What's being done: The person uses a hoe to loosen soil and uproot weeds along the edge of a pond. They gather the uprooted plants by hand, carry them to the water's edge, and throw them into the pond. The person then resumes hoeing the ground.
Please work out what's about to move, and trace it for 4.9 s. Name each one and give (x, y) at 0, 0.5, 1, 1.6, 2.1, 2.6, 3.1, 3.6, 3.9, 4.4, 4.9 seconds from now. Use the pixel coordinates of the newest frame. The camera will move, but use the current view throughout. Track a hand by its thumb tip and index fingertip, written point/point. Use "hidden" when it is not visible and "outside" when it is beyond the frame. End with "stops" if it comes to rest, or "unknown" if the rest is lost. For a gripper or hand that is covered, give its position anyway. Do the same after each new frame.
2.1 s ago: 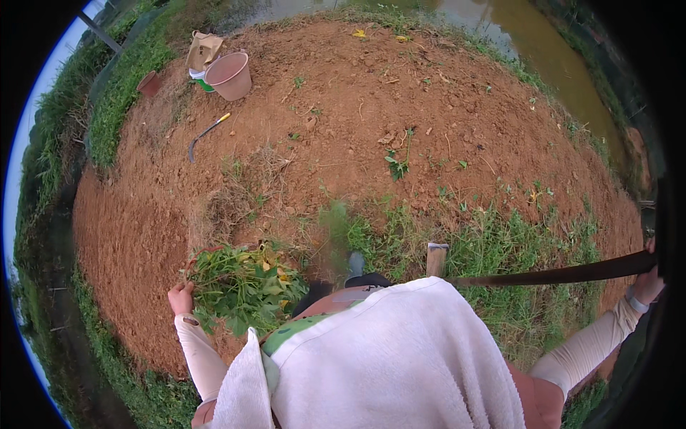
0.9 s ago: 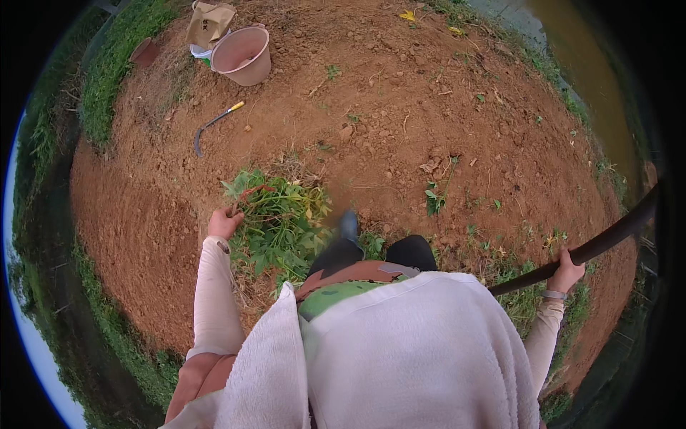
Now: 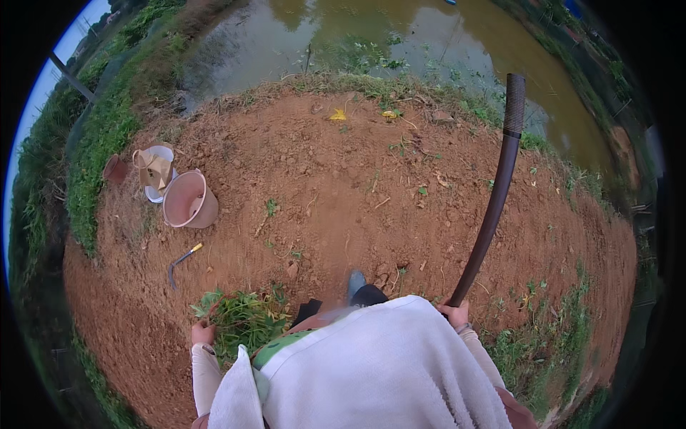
long-handled hoe: (488, 231) (497, 180) (478, 83) (393, 23) outside outside outside outside stops
bunch of leafy vines with roots: (247, 322) (246, 289) (248, 241) (234, 159) (240, 137) (250, 109) (250, 79) (255, 38) (273, 24) (296, 22) (295, 23)
left hand: (213, 326)/(210, 325) (213, 291)/(209, 292) (220, 233)/(216, 236) (201, 166)/(196, 170) (204, 135)/(199, 139) (211, 107)/(208, 113) (220, 69)/(216, 74) (246, 28)/(246, 28) (268, 11)/(267, 12) (295, 7)/(295, 10) (302, 4)/(302, 8)
right hand: (439, 306)/(444, 307) (460, 263)/(464, 262) (467, 124)/(471, 124) (404, 79)/(410, 80) (408, 14)/(411, 13) (408, 7)/(412, 4) (366, 21)/(362, 19) (325, 2)/(319, 3) (306, 7)/(302, 8) (311, 15)/(310, 10) (307, 14)/(307, 10)

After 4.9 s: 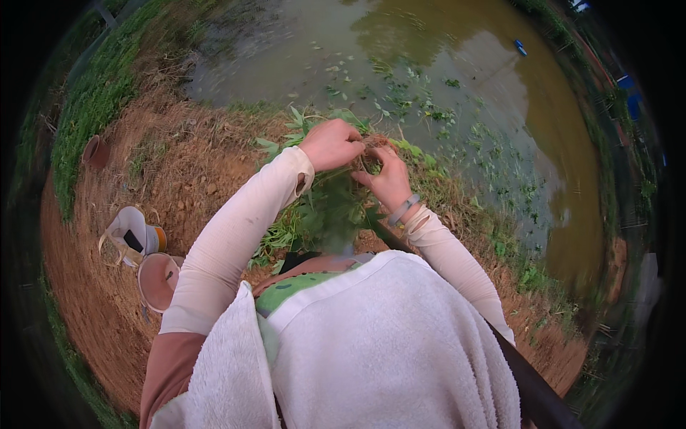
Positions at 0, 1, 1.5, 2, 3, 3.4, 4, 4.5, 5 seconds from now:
bunch of leafy vines with roots: (327, 198) (350, 194) (352, 192) (349, 199) (349, 212) (341, 220) stops
left hand: (359, 149)/(356, 145) (345, 162)/(341, 155) (361, 174)/(356, 160) (353, 175)/(346, 164) (363, 192)/(354, 184) (344, 202)/(335, 197) (352, 205)/(342, 199) (343, 181)/(340, 168) (351, 200)/(353, 187)
right hand: (358, 174)/(364, 152) (373, 164)/(382, 152) (370, 168)/(376, 157) (363, 176)/(370, 164) (369, 183)/(377, 173) (361, 198)/(360, 190) (360, 196)/(360, 187) (353, 191)/(360, 184) (353, 196)/(356, 180)

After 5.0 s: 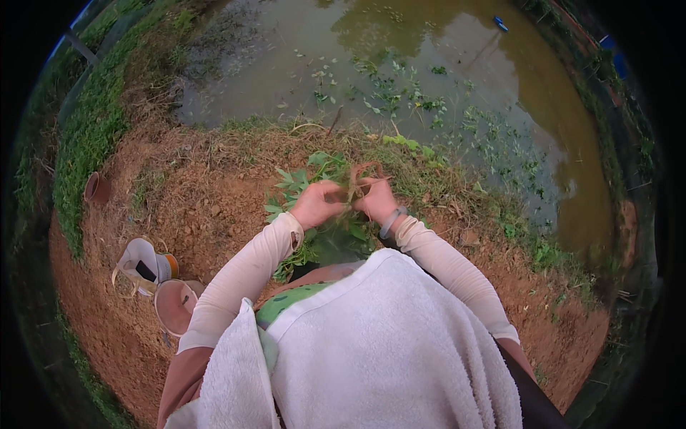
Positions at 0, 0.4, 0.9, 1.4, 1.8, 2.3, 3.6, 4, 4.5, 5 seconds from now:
bunch of leafy vines with roots: (338, 225) (333, 223) (332, 218) (326, 226) (301, 211) (282, 200) (325, 214) (331, 210) (332, 208) (335, 205)
thin vine sprig with yellow leaves: hidden hidden hidden hidden hidden (194, 204) (204, 325) (247, 49) (330, 76) (330, 76)
left hand: (346, 207)/(346, 193) (335, 195)/(337, 191) (347, 195)/(341, 192) (336, 209)/(332, 204) (262, 176)/(261, 179) (137, 186)/(142, 186) (180, 306)/(177, 309) (253, 2)/outside (276, 136)/(277, 127) (298, 225)/(298, 217)
right hand: (348, 202)/(349, 186) (349, 204)/(347, 191) (336, 208)/(349, 194) (354, 210)/(356, 204) (357, 209)/(356, 198) (353, 194)/(349, 182) (365, 213)/(374, 206) (369, 212)/(376, 203) (364, 205)/(376, 205) (363, 195)/(366, 186)

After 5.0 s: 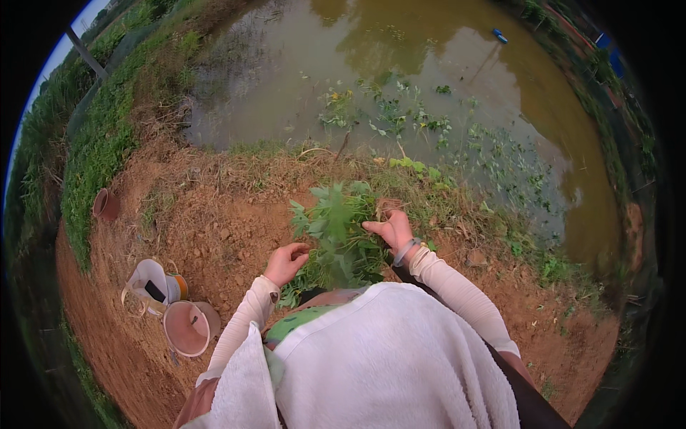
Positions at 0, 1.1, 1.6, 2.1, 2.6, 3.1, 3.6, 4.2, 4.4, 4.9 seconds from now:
bunch of leafy vines with roots: (343, 236) (333, 239) (336, 247) (325, 248) (334, 257) (331, 263) (318, 252) (303, 249) (292, 251) (297, 261)
long leafy vine strand: hidden hidden hidden hidden hidden hidden hidden (226, 233) (211, 247) (187, 267)
left hand: (307, 256)/(307, 248) (341, 213)/(338, 199) (338, 216)/(335, 206) (312, 207)/(325, 203) (338, 220)/(336, 232) (327, 251)/(322, 247) (274, 204)/(268, 217) (170, 258)/(175, 255) (152, 276)/(154, 271) (108, 293)/(113, 288)
right hand: (370, 226)/(373, 217) (366, 232)/(357, 219) (349, 225)/(353, 212) (345, 232)/(353, 226) (359, 239)/(360, 229) (356, 253)/(355, 250) (359, 254)/(362, 247) (359, 225)/(355, 221) (359, 220)/(355, 216) (366, 218)/(362, 212)

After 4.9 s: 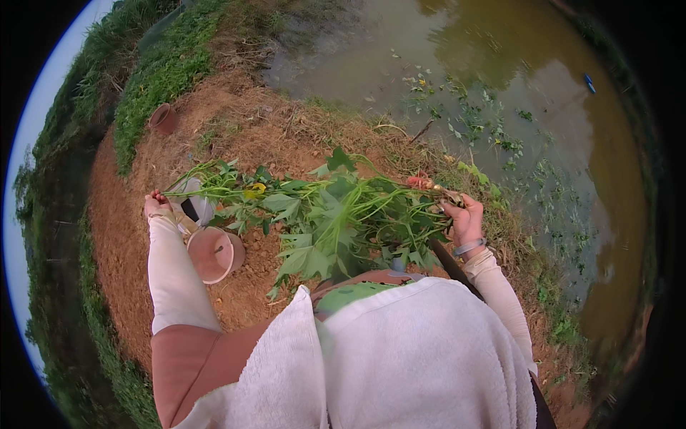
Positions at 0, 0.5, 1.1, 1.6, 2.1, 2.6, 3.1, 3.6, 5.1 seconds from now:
bunch of leafy vines with roots: (359, 220) (386, 222) (385, 215) (409, 209) (389, 228) (423, 168) (529, 169) (502, 172) (427, 155)
long leafy vine strand: (236, 193) (307, 201) (269, 201) (225, 235) (186, 239) (190, 203) (223, 182) (279, 145) outside
left hand: (144, 195)/(151, 191) (296, 176)/(284, 169) (220, 210)/(213, 211) (150, 262)/(149, 266) (135, 248)/(140, 253) (158, 204)/(160, 211) (187, 194)/(187, 201) (249, 150)/(246, 159) outside
right hand: (443, 202)/(442, 195) (436, 204)/(436, 198) (466, 195)/(468, 195) (438, 198)/(440, 194) (440, 220)/(446, 213) (483, 152)/(489, 148) (634, 187)/(643, 185) (552, 173)/(561, 170) (442, 175)/(452, 174)

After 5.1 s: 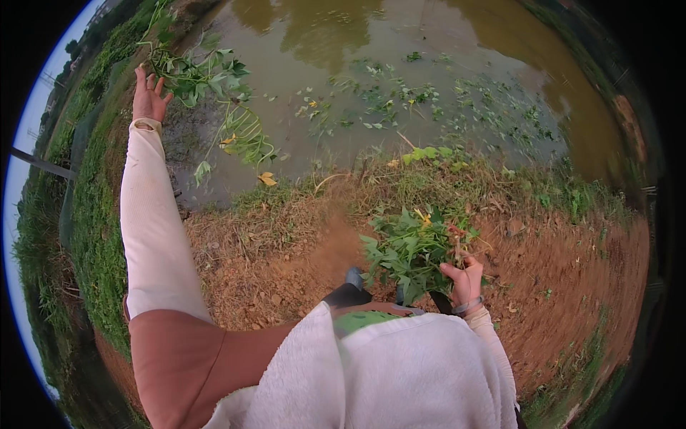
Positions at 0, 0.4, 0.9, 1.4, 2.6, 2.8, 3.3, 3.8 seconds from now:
bunch of leafy vines with roots: (416, 252) (405, 249) (426, 242) (449, 240) (423, 228) (413, 225) (411, 224) (422, 237)
long leafy vine strand: (209, 86) (300, 169) stops
left hand: (139, 67)/(143, 72) (291, 229)/(287, 229) (297, 265)/(297, 267) (386, 206)/(390, 195) (279, 152)/(281, 146) (285, 151)/(283, 148) (344, 159)/(351, 162) (450, 214)/(453, 208)
right hand: (443, 265)/(448, 251) (434, 260)/(439, 245) (476, 234)/(480, 222) (523, 235)/(525, 218) (500, 252)/(500, 239) (493, 239)/(492, 223) (469, 219)/(470, 211) (451, 207)/(452, 194)

